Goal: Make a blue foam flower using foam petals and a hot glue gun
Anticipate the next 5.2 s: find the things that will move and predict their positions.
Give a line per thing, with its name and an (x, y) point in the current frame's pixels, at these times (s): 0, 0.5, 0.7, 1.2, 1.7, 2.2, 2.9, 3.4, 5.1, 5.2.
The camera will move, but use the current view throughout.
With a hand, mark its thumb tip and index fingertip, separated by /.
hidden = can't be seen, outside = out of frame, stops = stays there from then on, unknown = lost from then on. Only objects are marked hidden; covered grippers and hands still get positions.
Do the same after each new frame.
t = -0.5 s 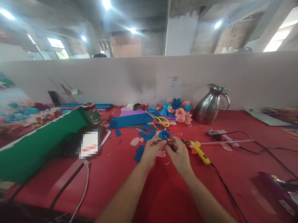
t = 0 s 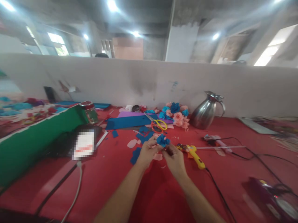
blue foam flower: (162, 142) (163, 143) (164, 144) (163, 143) (164, 142) (157, 134) (165, 142) (163, 142) (166, 137) (165, 137)
left hand: (165, 145)/(167, 145) (165, 145)/(165, 145) (165, 146)/(165, 146) (162, 144)/(164, 145) (163, 145)/(165, 143) (161, 141)/(159, 139) (165, 146)/(166, 144) (165, 145)/(166, 144) (164, 143)/(163, 142) unknown
right hand: (162, 149)/(160, 149) (173, 140)/(168, 148) (170, 142)/(169, 147) (170, 143)/(168, 144) (173, 140)/(170, 141) (173, 140)/(169, 143) (169, 141)/(168, 145) (171, 142)/(169, 145) (165, 143)/(164, 142) (165, 145)/(164, 143)

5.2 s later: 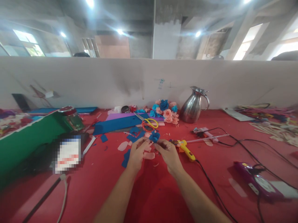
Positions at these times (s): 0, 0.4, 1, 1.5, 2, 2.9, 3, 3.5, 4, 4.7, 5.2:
blue foam flower: (155, 137) (154, 139) (155, 140) (155, 140) (154, 141) (156, 137) (155, 138) (153, 136) (150, 138) (150, 140) (148, 143)
right hand: (154, 144)/(154, 143) (154, 148)/(154, 147) (155, 148)/(154, 147) (155, 147)/(154, 145) (155, 146)/(153, 146) (154, 145)/(155, 145) (154, 145)/(155, 144) (155, 145)/(153, 143) (155, 146)/(151, 145) (153, 147)/(151, 147) (153, 148)/(149, 147)

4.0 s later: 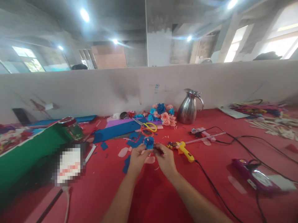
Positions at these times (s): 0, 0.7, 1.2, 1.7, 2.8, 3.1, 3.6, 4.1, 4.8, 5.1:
blue foam flower: (149, 142) (148, 144) (147, 147) (148, 148) (145, 140) (141, 139) (147, 143) (152, 143) (149, 143) (147, 139)
left hand: (153, 150)/(154, 146) (152, 150)/(153, 146) (151, 151)/(152, 149) (151, 150)/(150, 155) (151, 148)/(150, 147) (146, 144)/(147, 144) (148, 148)/(150, 147) (153, 147)/(156, 146) (152, 148)/(152, 148) (150, 148)/(148, 151)
right hand: (154, 150)/(150, 149) (152, 151)/(150, 151) (152, 151)/(149, 151) (153, 150)/(151, 157) (150, 151)/(148, 153) (152, 153)/(148, 149) (160, 141)/(155, 143) (159, 141)/(159, 146) (159, 144)/(159, 148) (159, 145)/(158, 143)

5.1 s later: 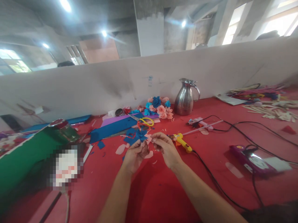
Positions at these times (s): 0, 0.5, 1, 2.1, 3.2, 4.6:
blue foam flower: (142, 136) (147, 137) stops
left hand: (146, 144)/(143, 147) (150, 147)/(149, 149) (150, 148)/(150, 149) (148, 144)/(147, 149) (149, 143)/(150, 147) (148, 144)/(150, 145)

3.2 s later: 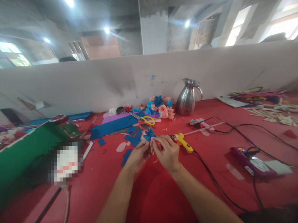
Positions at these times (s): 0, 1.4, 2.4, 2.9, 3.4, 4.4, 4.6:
left hand: (151, 142)/(151, 146) (149, 142)/(152, 143) (145, 139)/(145, 141) (147, 142)/(147, 140) (148, 142)/(146, 138) (150, 144)/(148, 138) (147, 141)/(147, 137)

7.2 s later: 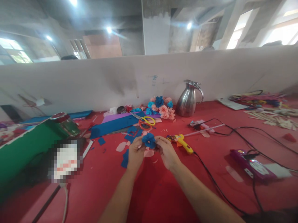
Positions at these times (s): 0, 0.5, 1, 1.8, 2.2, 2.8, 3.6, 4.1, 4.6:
left hand: (149, 144)/(149, 145) (151, 144)/(152, 143) (150, 143)/(153, 142) (150, 142)/(154, 141) (150, 142)/(154, 142) (152, 144)/(154, 142) (149, 142)/(148, 143) stops
right hand: (154, 138)/(153, 142) (155, 138)/(155, 142) (155, 139)/(155, 143) (155, 137)/(154, 138) (153, 137)/(154, 138) (156, 137)/(156, 132) (154, 139)/(154, 144) stops

